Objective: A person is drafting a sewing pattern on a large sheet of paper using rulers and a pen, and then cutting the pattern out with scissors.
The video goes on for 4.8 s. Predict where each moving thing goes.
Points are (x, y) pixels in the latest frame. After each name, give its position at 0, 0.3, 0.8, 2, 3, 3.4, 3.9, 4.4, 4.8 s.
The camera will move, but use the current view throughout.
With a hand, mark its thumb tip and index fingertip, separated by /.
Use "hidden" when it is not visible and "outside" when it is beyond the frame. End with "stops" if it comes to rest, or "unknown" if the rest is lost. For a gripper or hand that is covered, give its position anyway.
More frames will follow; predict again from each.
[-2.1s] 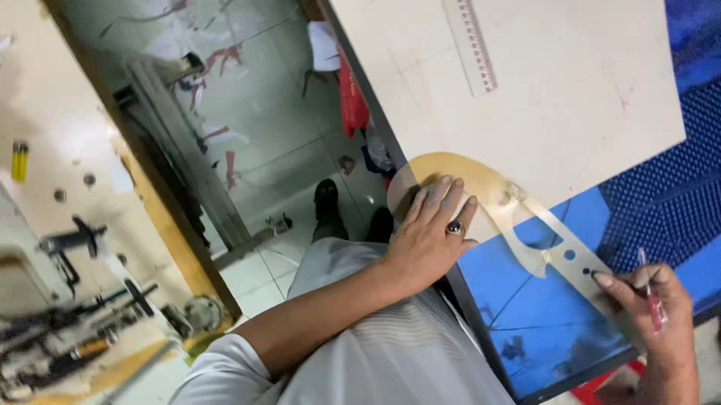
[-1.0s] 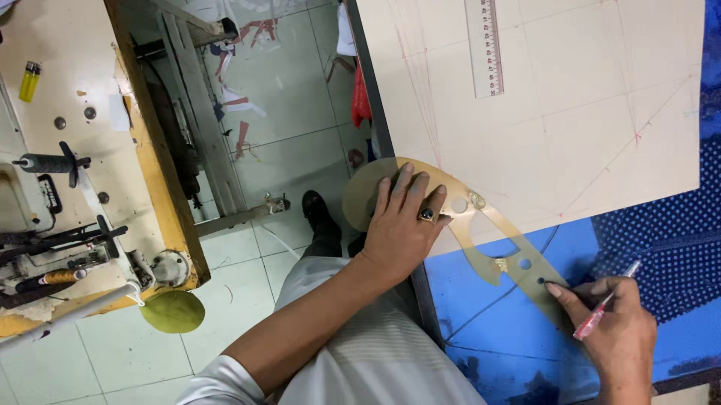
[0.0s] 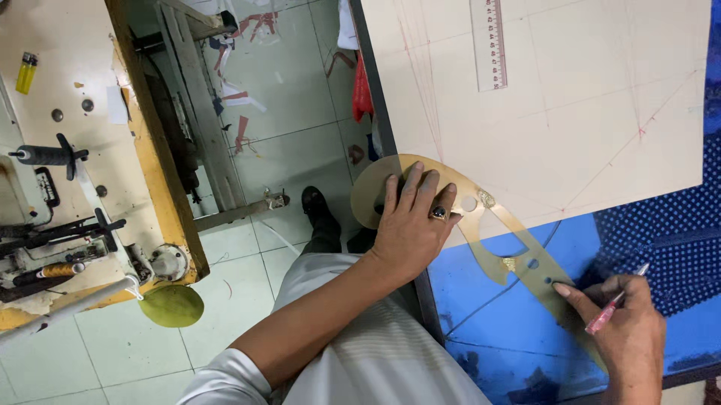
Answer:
yellow French curve ruler: (541, 272) (533, 283) (537, 284) (516, 266) (526, 270) (519, 264) (519, 278) (598, 286) (542, 247)
red and clear pen: (616, 300) (605, 308) (516, 265) (518, 179) (523, 187) (532, 253) (512, 286) (589, 314) (519, 318)
left hand: (459, 213)/(449, 188) (461, 216)/(449, 193) (463, 219)/(452, 192) (462, 215)/(457, 189) (464, 213)/(457, 190) (457, 217)/(454, 189) (376, 173)/(352, 148) (459, 76)/(454, 73) outside
right hand: (560, 290)/(600, 295) (550, 302)/(589, 307) (466, 265)/(503, 253) (485, 169)/(479, 171) (493, 178)/(487, 175) (506, 243)/(512, 229) (480, 272)/(503, 256) (527, 296)/(584, 287) (495, 279)/(522, 305)

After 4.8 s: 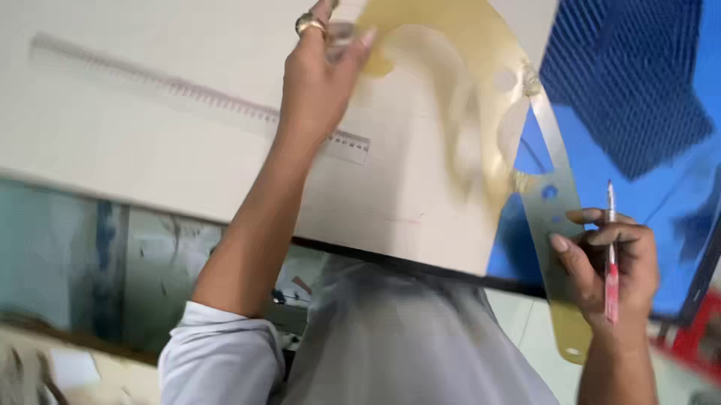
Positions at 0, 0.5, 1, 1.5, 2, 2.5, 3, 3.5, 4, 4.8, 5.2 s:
yellow French curve ruler: (552, 205) (485, 266) (380, 239) (340, 197) (333, 209) (349, 219) (352, 228) stops
red and clear pen: (611, 252) (481, 342) (346, 297) (274, 248) (269, 261) (285, 276) (288, 285) (280, 276) (286, 281) stops
left hand: (367, 32)/(338, 1) (416, 176)/(443, 121) (391, 134)/(417, 93) (450, 183)/(508, 143) (438, 196)/(496, 163) (440, 202)/(512, 148) (429, 206)/(510, 160) (437, 198)/(507, 162) stops
right hand: (556, 240)/(599, 240) (450, 311)/(478, 324) (328, 265)/(349, 273) (270, 221)/(278, 225) (270, 233)/(268, 244) (288, 247)/(290, 256) (292, 261)/(289, 268) (283, 254)/(285, 256) stops

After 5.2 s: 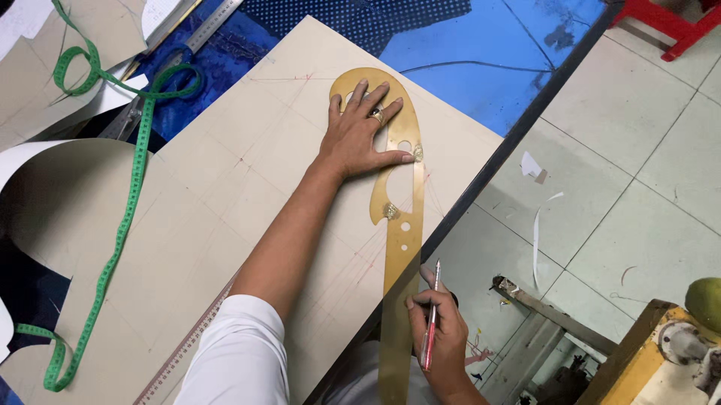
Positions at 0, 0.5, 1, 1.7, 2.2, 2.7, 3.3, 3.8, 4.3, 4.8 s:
yellow French curve ruler: (404, 236) (404, 236) (406, 236) (403, 234) (404, 235) (408, 233) (405, 236) (403, 234) (404, 236) (345, 245)
red and clear pen: (431, 315) (431, 315) (436, 315) (432, 73) (443, 87) (456, 192) (456, 141) (422, 66) (449, 192) (410, 336)
left hand: (412, 158)/(401, 101) (412, 159)/(401, 103) (413, 159)/(401, 103) (417, 162)/(404, 105) (418, 162)/(406, 105) (418, 159)/(406, 104) (418, 164)/(405, 106) (418, 161)/(408, 104) (416, 164)/(403, 105) (350, 143)/(328, 111)
right hand: (410, 304)/(414, 304) (409, 303)/(414, 300) (413, 304)/(418, 303) (416, 68)/(413, 62) (439, 87)/(435, 98) (448, 179)/(441, 173) (446, 131)/(438, 126) (412, 66)/(398, 64) (438, 179)/(433, 171) (368, 352)/(395, 335)

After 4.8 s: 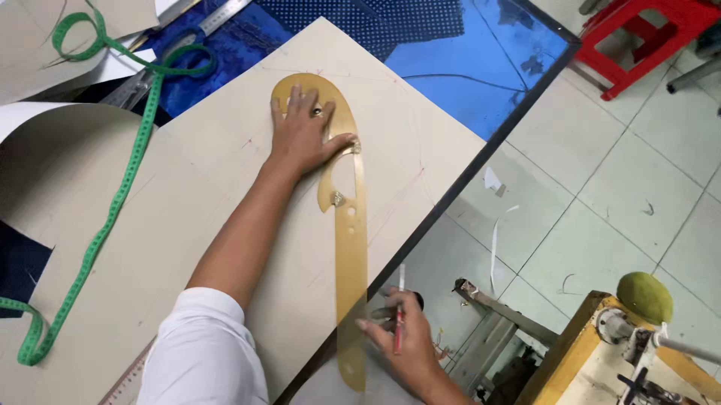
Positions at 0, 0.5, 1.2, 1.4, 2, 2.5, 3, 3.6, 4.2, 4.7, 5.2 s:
yellow French curve ruler: (350, 222) (285, 229) (372, 109) (399, 111) (409, 120) (343, 143) (354, 150) stops
red and clear pen: (400, 309) (378, 300) (360, 261) (405, 257) (490, 178) (481, 146) (470, 142) (468, 145) (467, 147) stops
left hand: (354, 135)/(333, 105) (314, 236)/(290, 204) (288, 241)/(279, 235) (331, 245)/(316, 236) (355, 236)/(347, 243) (293, 243)/(282, 243) (402, 146)/(377, 122) stops
right hand: (361, 323)/(386, 309) (346, 300)/(361, 291) (348, 275)/(349, 274) (400, 271)/(400, 273) (486, 178)/(459, 184) (449, 154)/(451, 149) (444, 144)/(434, 144) (441, 147)/(433, 148) (441, 149)/(434, 151) (438, 159)/(434, 161) (438, 157)/(433, 159)

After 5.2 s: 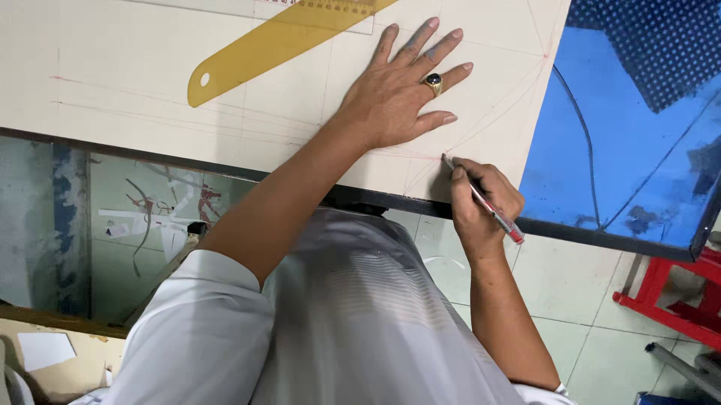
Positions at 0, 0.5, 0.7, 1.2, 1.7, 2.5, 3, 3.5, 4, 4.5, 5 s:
yellow French curve ruler: (347, 7) (347, 7) (347, 7) (347, 7) (347, 7) (347, 7) (347, 7) (347, 7) (347, 7) (347, 7) outside
red and clear pen: (483, 199) (479, 203) (480, 200) (473, 207) (474, 205) (466, 213) (465, 219) (482, 221) (475, 196) (478, 186) (278, 76)
clear straight ruler: (222, 4) (222, 4) (222, 4) (222, 4) (222, 4) (222, 4) (222, 4) (222, 4) (222, 4) (222, 4) outside
left hand: (453, 118)/(469, 66) (453, 120)/(471, 66) (453, 119)/(469, 66) (454, 118)/(471, 65) (453, 119)/(470, 66) (454, 120)/(471, 66) (456, 115)/(471, 63) (453, 120)/(471, 65) (416, 167)/(424, 139) (221, 81)/(223, 79) (132, 22)/outside
right hand: (460, 168)/(454, 164) (453, 173)/(447, 170) (457, 170)/(450, 167) (445, 182)/(438, 178) (446, 177)/(440, 176) (435, 190)/(429, 191) (428, 197)/(422, 197) (443, 197)/(438, 196) (459, 167)/(460, 155) (458, 163)/(474, 145) (238, 71)/(269, 41)

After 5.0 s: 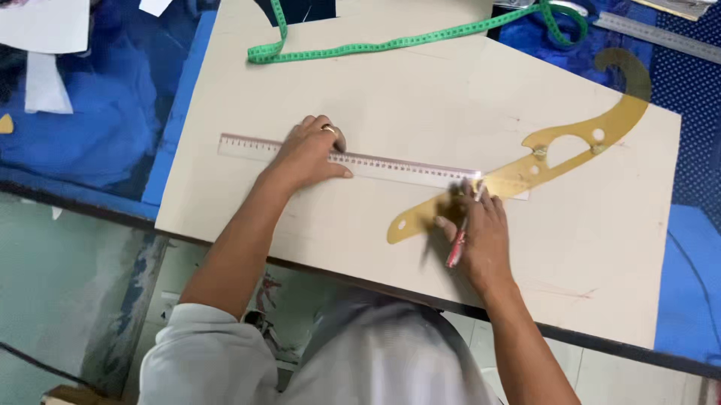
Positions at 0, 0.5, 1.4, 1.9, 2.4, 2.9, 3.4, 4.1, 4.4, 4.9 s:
yellow French curve ruler: (527, 173) (484, 265) stops
red and clear pen: (465, 225) (504, 238) (270, 320) (257, 317) (299, 278) (283, 255) (318, 154) (280, 307) (285, 274) (284, 271)
clear straight ruler: (370, 168) (295, 208) (256, 168) (262, 209) (272, 214) (269, 213) (271, 215) (261, 224) (268, 225) (270, 223)
left hand: (347, 177)/(341, 152) (274, 212)/(282, 217) (275, 175)/(270, 144) (286, 182)/(300, 147) (289, 210)/(303, 145) (289, 209)/(302, 147) (290, 210)/(303, 147) (279, 222)/(300, 160) (285, 220)/(302, 162) (287, 215)/(304, 157)
right hand: (433, 219)/(458, 201) (455, 233)/(502, 201) (247, 313)/(268, 310) (243, 308)/(256, 310) (296, 254)/(294, 237) (280, 237)/(280, 226) (310, 140)/(306, 151) (272, 283)/(281, 269) (276, 253)/(280, 244) (276, 250)/(280, 240)

